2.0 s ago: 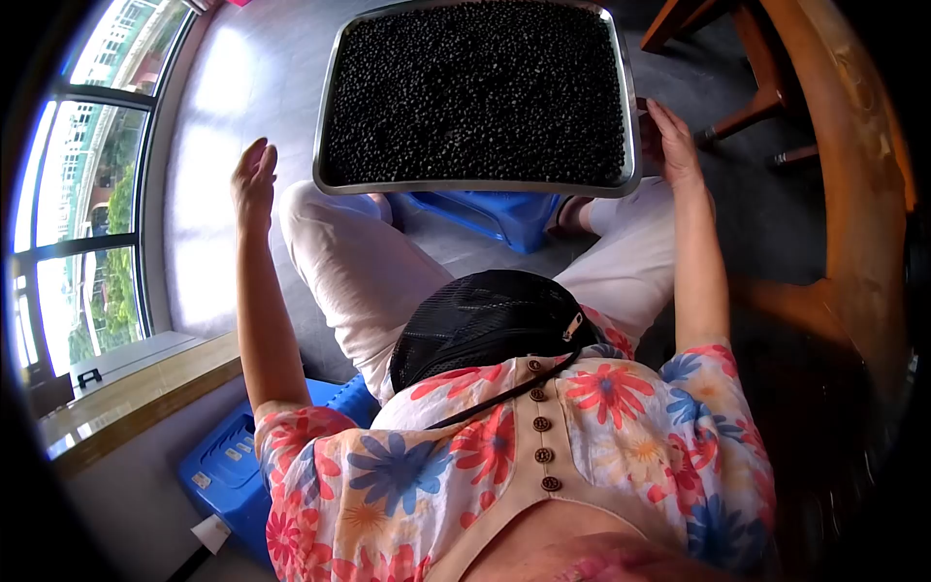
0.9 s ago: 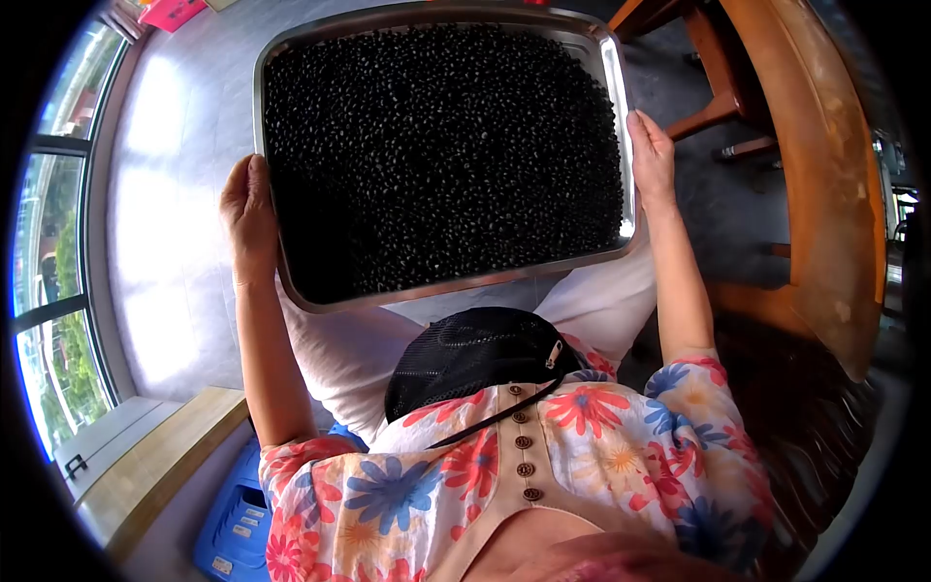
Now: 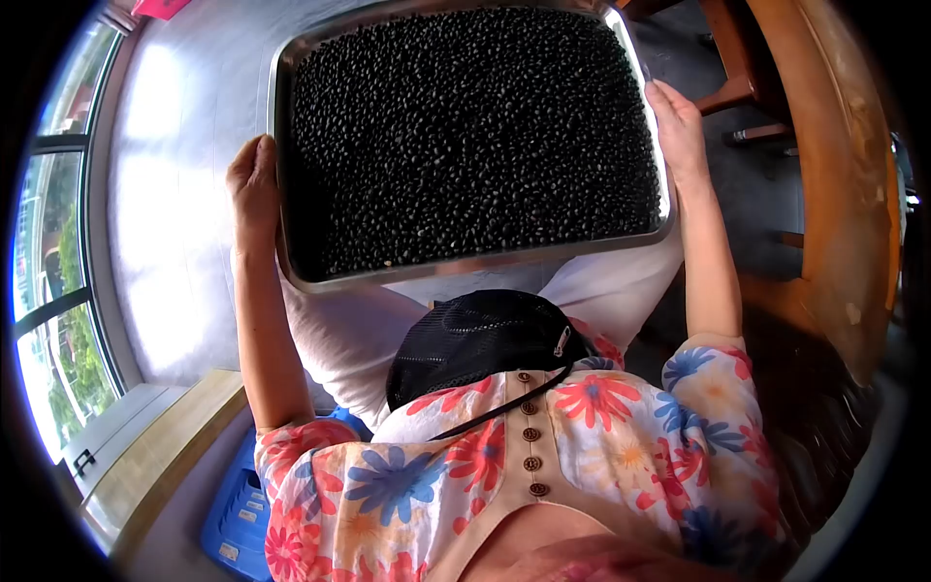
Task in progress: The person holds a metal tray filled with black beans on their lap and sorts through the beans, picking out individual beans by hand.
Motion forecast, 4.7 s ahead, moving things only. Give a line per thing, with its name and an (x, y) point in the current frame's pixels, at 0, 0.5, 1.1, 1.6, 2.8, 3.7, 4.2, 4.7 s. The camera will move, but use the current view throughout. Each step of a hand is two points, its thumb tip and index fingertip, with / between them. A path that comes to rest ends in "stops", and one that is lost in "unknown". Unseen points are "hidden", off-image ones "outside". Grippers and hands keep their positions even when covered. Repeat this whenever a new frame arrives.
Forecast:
metal tray of black beans: (468, 138) (467, 136) (465, 154) (464, 152) (445, 144) stops
left hand: (266, 138)/(281, 137) (268, 115)/(283, 118) (259, 55)/(271, 44) (263, 44)/(274, 32) stops
right hand: (647, 83)/(633, 78) (654, 91)/(638, 91) (574, 110)/(572, 101) (556, 118)/(558, 107) (439, 102)/(441, 93) (442, 88)/(441, 77) (489, 43)/(477, 45) (423, 112)/(425, 101)

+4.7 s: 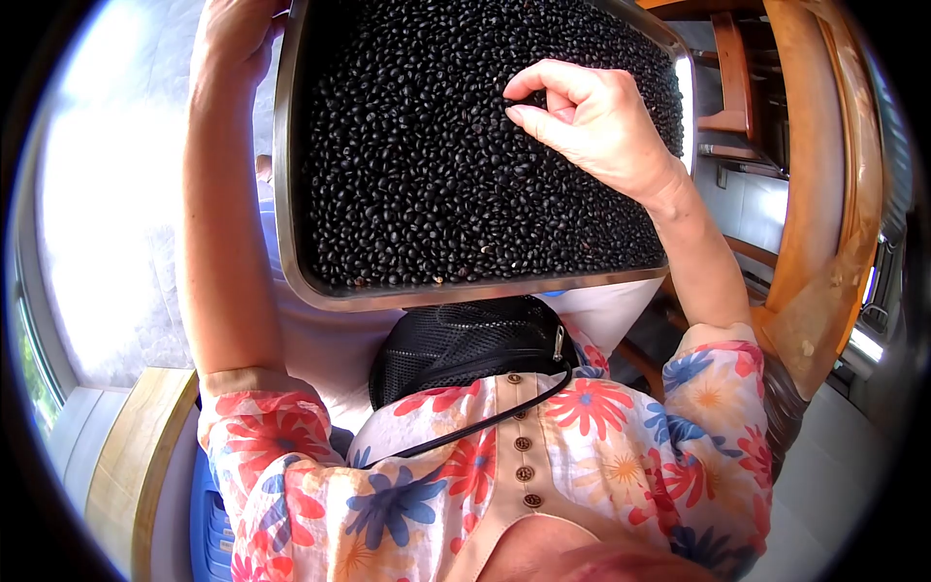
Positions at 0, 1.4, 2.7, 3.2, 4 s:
right hand: (517, 111)/(517, 96) (570, 107)/(571, 96) (499, 153)/(494, 145) (475, 148)/(479, 137) (473, 114)/(460, 107)

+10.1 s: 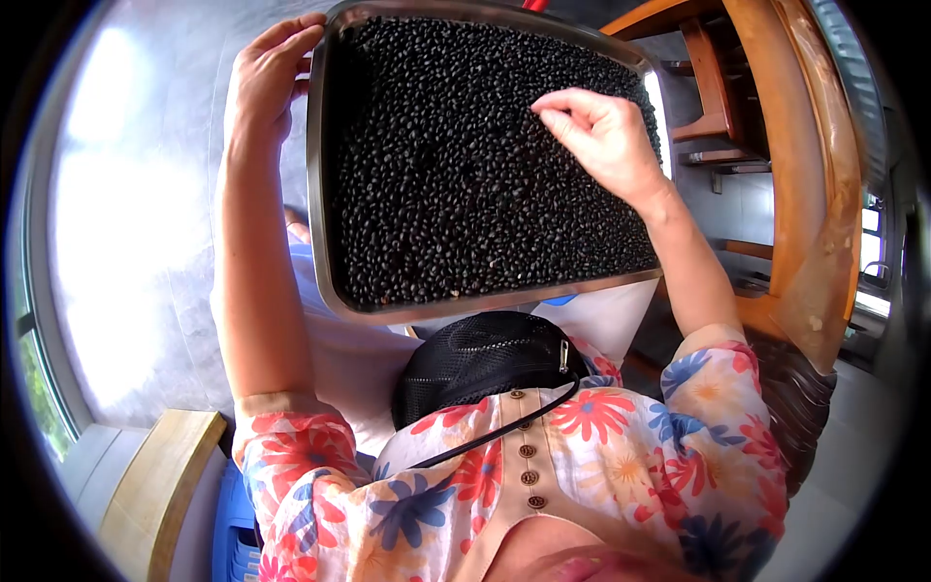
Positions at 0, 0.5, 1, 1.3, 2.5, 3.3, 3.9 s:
left hand: (315, 30)/(322, 20) (314, 27)/(320, 19) (314, 28)/(320, 19) (314, 28)/(320, 20) (302, 34)/(310, 25) (300, 33)/(305, 24) (291, 32)/(298, 24)
right hand: (542, 117)/(536, 109) (515, 69)/(509, 57) (528, 48)/(520, 54) (605, 16)/(582, 16) outside (512, 1)/outside (457, 51)/(456, 43)

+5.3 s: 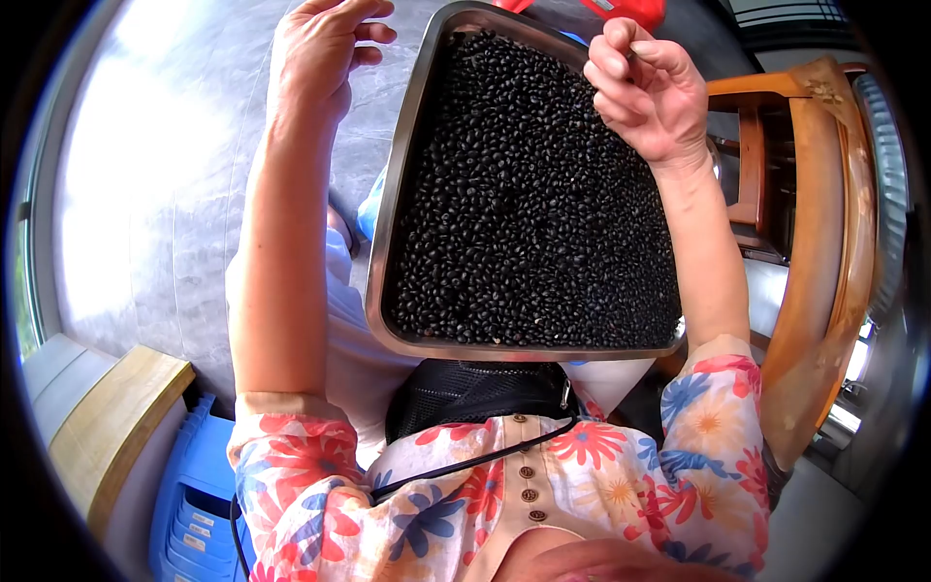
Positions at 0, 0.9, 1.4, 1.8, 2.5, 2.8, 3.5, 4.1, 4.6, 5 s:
left hand: outside (394, 1)/outside (398, 1)/outside (400, 1)/outside (407, 3)/outside (407, 3)/outside (398, 0)/outside (404, 2)/outside stops
right hand: (636, 40)/(612, 41) (479, 33)/(483, 35) outside (495, 61)/(497, 55) (554, 36)/(533, 34) (523, 75)/(503, 72) (594, 106)/(575, 99) (543, 135)/(527, 119) (509, 138)/(505, 124) (509, 131)/(508, 126)

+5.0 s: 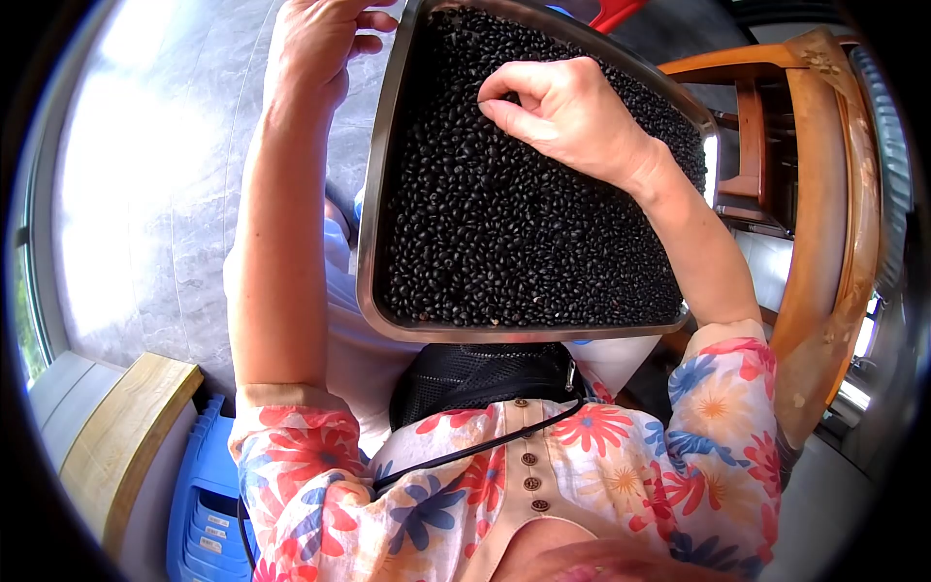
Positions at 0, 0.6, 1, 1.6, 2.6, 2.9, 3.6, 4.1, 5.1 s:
metal tray of black beans: (532, 170) (532, 170) (532, 170) (532, 170) (532, 170) (532, 170) (532, 170) (534, 189) (534, 186)
right hand: (492, 106)/(492, 101) (686, 84)/(663, 79) (584, 108)/(569, 99) (561, 85)/(558, 73) (556, 96)/(554, 87) (593, 79)/(578, 81) (659, 93)/(645, 86) (637, 92)/(626, 81) (619, 76)/(613, 66)

